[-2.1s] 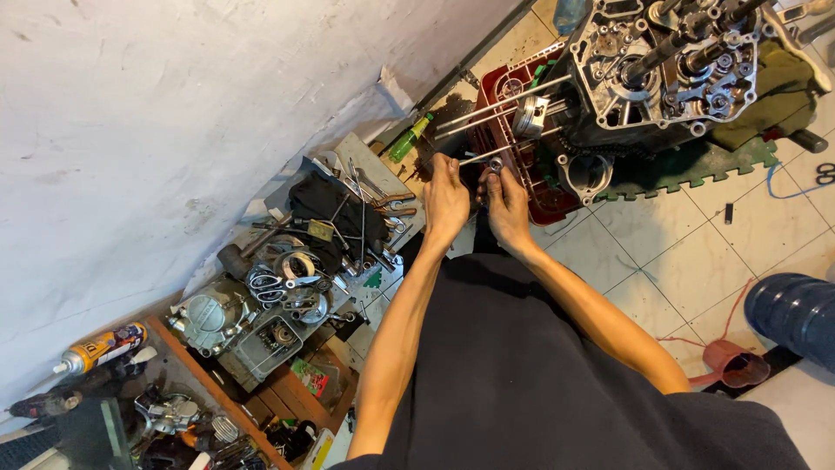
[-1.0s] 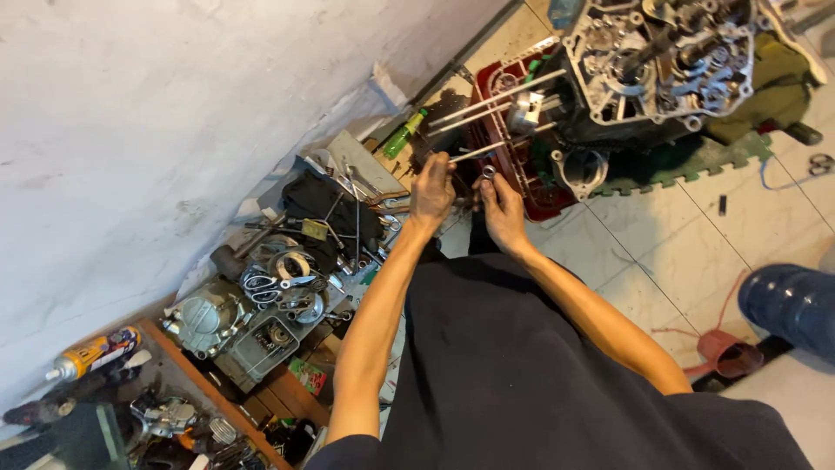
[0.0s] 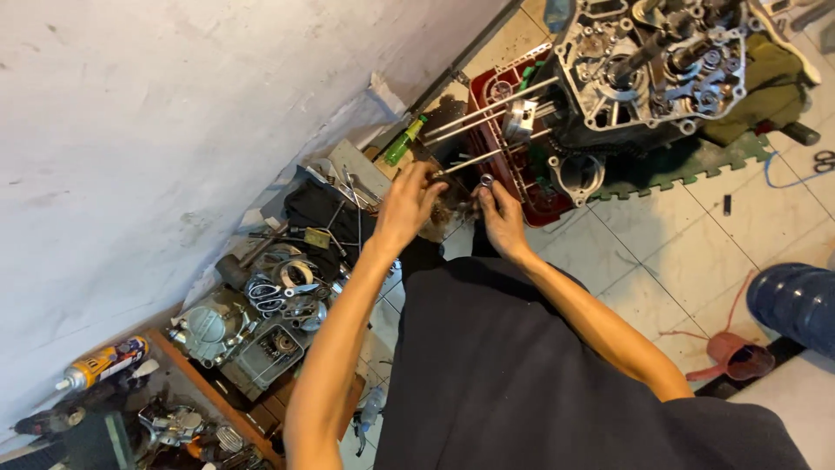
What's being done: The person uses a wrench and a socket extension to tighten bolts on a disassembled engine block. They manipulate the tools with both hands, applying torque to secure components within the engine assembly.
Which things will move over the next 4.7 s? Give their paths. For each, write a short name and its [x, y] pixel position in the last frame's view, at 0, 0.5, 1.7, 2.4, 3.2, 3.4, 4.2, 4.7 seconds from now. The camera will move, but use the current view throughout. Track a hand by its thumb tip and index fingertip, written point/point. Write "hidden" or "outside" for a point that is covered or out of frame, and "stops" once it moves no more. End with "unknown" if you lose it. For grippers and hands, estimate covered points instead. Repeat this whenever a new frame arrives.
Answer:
left hand: [440, 181]/[432, 169] [446, 178]/[436, 173] [437, 158]/[442, 185] [438, 157]/[437, 196] [441, 166]/[440, 186] [440, 162]/[440, 196] [447, 171]/[440, 175] [441, 162]/[439, 187]

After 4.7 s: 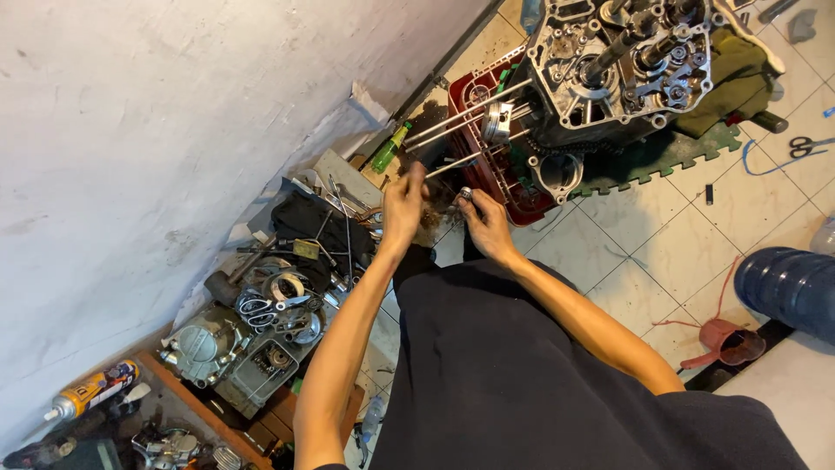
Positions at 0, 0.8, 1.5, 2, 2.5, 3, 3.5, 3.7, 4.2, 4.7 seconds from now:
three-way socket wrench: [466, 201] [466, 203] [466, 206] [468, 203] [473, 200] [450, 228] [446, 196] stops
small combination wrench: hidden hidden hidden hidden [415, 215] [441, 265] [416, 216] [416, 211] [423, 205] [431, 215]
left hand: [423, 168]/[422, 193] [431, 174]/[426, 177] [433, 169]/[432, 181] [430, 166]/[428, 189] [404, 189]/[408, 187] [444, 250]/[446, 224] [420, 210]/[417, 195] [422, 205]/[411, 192] [426, 202]/[419, 186] [429, 198]/[414, 169]
right hand: [458, 200]/[457, 200] [457, 202]/[456, 203] [457, 203]/[459, 213] [459, 201]/[460, 208] [463, 193]/[461, 197] [440, 238]/[434, 229] [452, 193]/[432, 192] [447, 198]/[437, 194] [447, 198]/[439, 188] [445, 197]/[445, 183]

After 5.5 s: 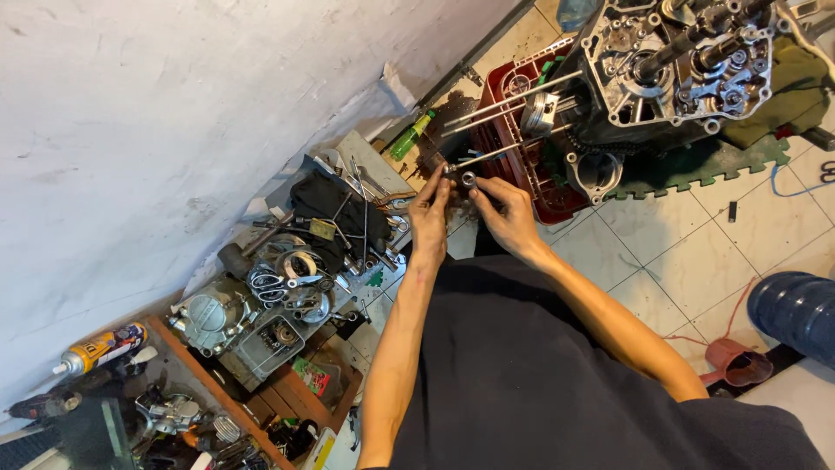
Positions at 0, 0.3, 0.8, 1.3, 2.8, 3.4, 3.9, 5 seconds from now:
long metal engine stud bolt: [509, 148] [509, 147] [504, 150] [472, 162] [510, 147] stops
three-way socket wrench: [471, 187] [473, 186] [516, 175] [495, 135] [500, 184] [504, 185] [508, 179] [511, 178]
small combination wrench: [447, 198] [450, 207] [453, 206] [451, 205] [455, 219] [449, 180] hidden [444, 185]
left hand: [449, 181]/[444, 162] [451, 179]/[447, 163] [456, 177]/[455, 160] [454, 176]/[457, 164] [452, 166]/[457, 165] [465, 170]/[461, 164] stops
right hand: [472, 193]/[470, 179] [475, 190]/[474, 177] [510, 164]/[516, 155] [483, 120]/[486, 120] [487, 164]/[479, 151] [492, 155]/[488, 149] [490, 150]/[492, 157] [495, 147]/[493, 149]

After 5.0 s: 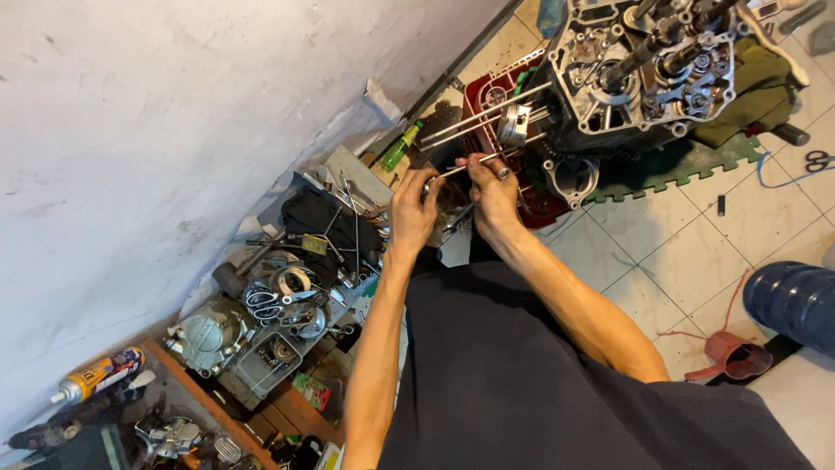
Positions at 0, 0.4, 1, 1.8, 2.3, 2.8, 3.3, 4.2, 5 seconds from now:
long metal engine stud bolt: [488, 158] [489, 155] [483, 159] [486, 158] [487, 159] [486, 160] [490, 159] [474, 252] [474, 251]
three-way socket wrench: [491, 187] [492, 189] [496, 185] [499, 186] [505, 185] [505, 187] [499, 189] [534, 244] [502, 266]
small combination wrench: [425, 197] [430, 191] [424, 182] [431, 189] [434, 187] [435, 189] [437, 188] [409, 317] [408, 327]
left hand: [441, 177]/[436, 171] [439, 175]/[437, 171] [440, 162]/[441, 191] [449, 172]/[443, 171] [452, 172]/[445, 169] [450, 172]/[448, 171] [461, 173]/[452, 175] [430, 290]/[431, 290] [426, 299]/[435, 299]
right hand: [473, 157]/[472, 159] [472, 159]/[474, 168] [485, 150]/[489, 162] [489, 150]/[491, 157] [494, 151]/[495, 152] [494, 157]/[493, 150] [485, 160]/[489, 158] [499, 235]/[490, 222] [459, 279]/[450, 265]

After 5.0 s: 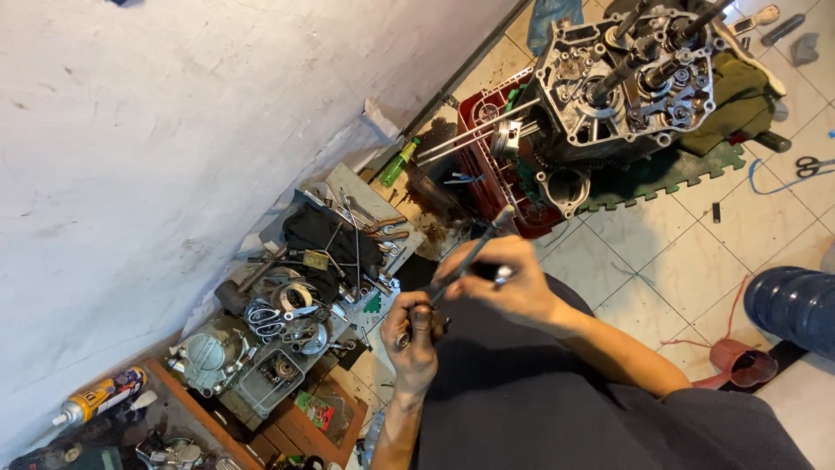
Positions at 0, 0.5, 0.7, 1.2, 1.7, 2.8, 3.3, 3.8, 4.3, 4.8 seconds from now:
long metal engine stud bolt: [467, 260] [460, 253] [460, 253] [518, 215] [482, 229] [321, 383] [310, 381] [315, 383] [313, 390] [322, 381]
three-way socket wrench: [493, 273] [538, 231] [548, 219] [560, 222] [516, 236] [357, 352] [346, 354] [355, 353] [357, 357] [374, 355]
small combination wrench: [406, 337] [400, 340] [401, 340] [397, 308] [375, 312] [258, 423] [256, 418] [253, 422] stops
left hand: [422, 308]/[432, 309] [419, 306]/[411, 304] [419, 306]/[414, 303] [431, 279]/[420, 263] [395, 277]/[394, 277] [255, 406]/[255, 383] [242, 403]/[242, 380] [243, 410]/[239, 388] [238, 423]/[240, 397] [240, 417]/[242, 392]
right hand: [453, 287]/[444, 274] [485, 226]/[484, 218] [503, 199]/[494, 198] [534, 196]/[521, 208] [497, 217]/[488, 224] [351, 377]/[355, 374] [332, 378]/[342, 372] [346, 381]/[350, 365] [349, 387]/[354, 373] [364, 385]/[371, 366]

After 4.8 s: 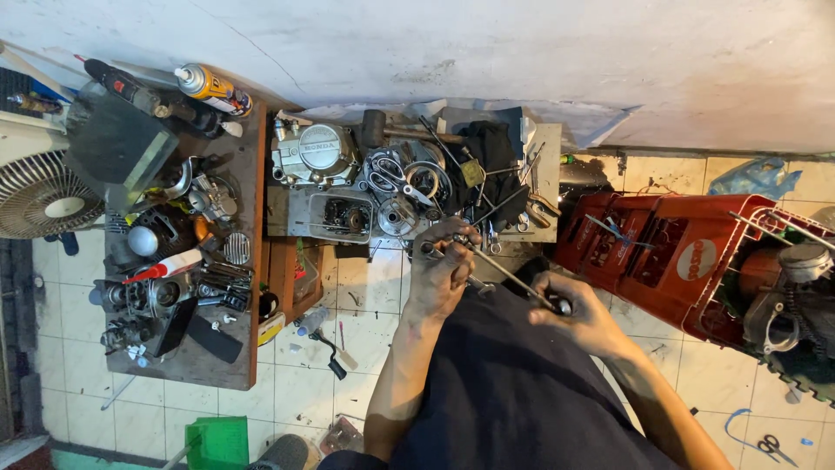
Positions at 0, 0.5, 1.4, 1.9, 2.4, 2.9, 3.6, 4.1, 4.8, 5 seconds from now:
long metal engine stud bolt: [523, 286] [509, 278] [496, 280] [507, 281] [502, 269] [502, 268] [513, 275] [514, 276] [462, 266] [425, 274]
three-way socket wrench: [558, 304] [566, 307] [530, 276] [535, 281] [534, 286] [539, 285] [552, 285] [547, 285] [491, 267] [447, 271]
small combination wrench: [457, 268] [446, 259] [448, 252] [453, 261] [454, 253] [458, 250] [471, 266] [472, 268] [426, 279] [399, 292]
left hand: [459, 250]/[465, 231] [441, 233]/[445, 217] [468, 225]/[468, 210] [475, 236]/[474, 222] [480, 236]/[473, 220] [477, 229]/[474, 217] [472, 242]/[472, 226] [476, 244]/[475, 229] [431, 247]/[428, 239] [393, 263]/[389, 255]
right hand: [529, 317]/[537, 307] [543, 314]/[532, 307] [496, 281]/[483, 279] [504, 288]/[495, 278] [506, 295]/[498, 284] [515, 286]/[508, 287] [515, 289]/[524, 284] [512, 286]/[522, 288] [465, 273]/[469, 271] [428, 280]/[436, 270]

